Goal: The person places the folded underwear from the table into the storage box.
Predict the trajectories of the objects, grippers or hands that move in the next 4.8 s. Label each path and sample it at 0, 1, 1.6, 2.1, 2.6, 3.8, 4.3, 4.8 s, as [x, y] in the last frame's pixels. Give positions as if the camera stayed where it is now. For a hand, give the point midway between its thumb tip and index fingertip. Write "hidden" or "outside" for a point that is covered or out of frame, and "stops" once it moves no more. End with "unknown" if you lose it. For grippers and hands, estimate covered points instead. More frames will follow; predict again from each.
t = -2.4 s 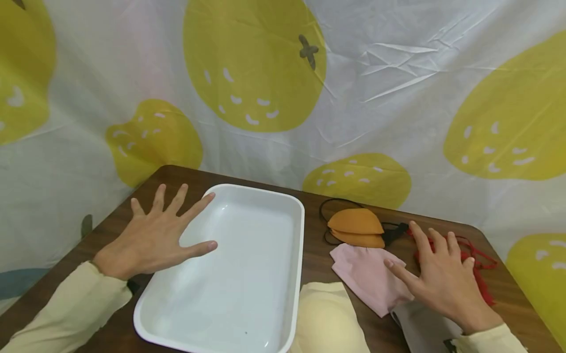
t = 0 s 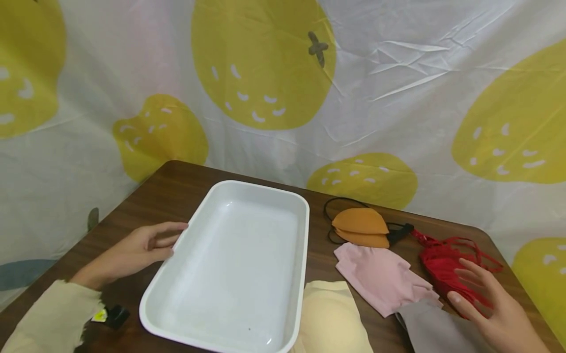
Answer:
gray folded bra: [438, 331] [438, 331] [437, 331] [436, 331] [439, 335] [426, 312] [368, 276] hidden
right hand: [446, 270] [447, 306] unknown

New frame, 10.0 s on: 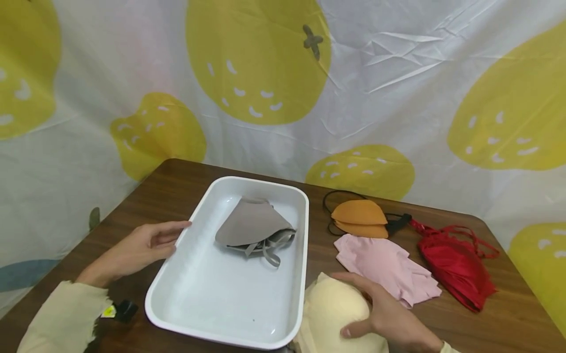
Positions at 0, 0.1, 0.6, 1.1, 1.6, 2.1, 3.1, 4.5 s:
cream folded bra: [339, 316] [340, 316] [350, 310] [354, 293] [340, 270] [320, 240] [268, 208] [249, 222]
right hand: [335, 296] [337, 294] [347, 285] [354, 268] [341, 242] [325, 214] [281, 188] [272, 204]

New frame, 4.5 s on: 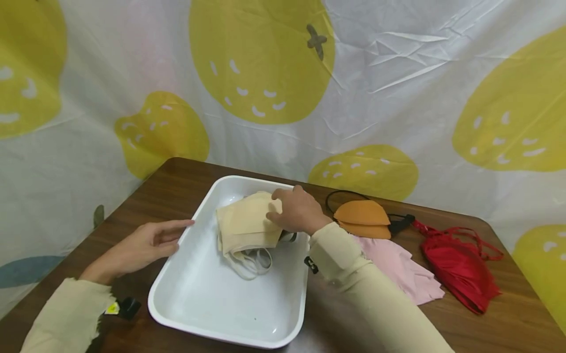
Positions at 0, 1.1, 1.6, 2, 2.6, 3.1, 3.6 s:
pink folded bra: [399, 268] [399, 268] [399, 268] [386, 274] [398, 270] [387, 263] hidden
right hand: [274, 204] [366, 225] [380, 246] [380, 247] [384, 240] [372, 229] unknown

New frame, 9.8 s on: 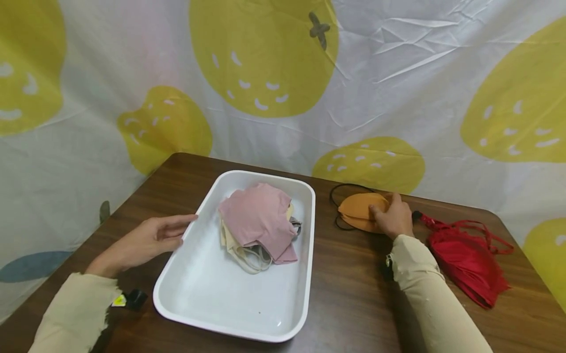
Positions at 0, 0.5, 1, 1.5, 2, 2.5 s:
orange bra with black straps: [363, 211] [361, 215] [364, 211] [367, 202] [369, 188] hidden
right hand: [378, 198] [374, 202] [375, 198] [379, 189] [381, 175] unknown

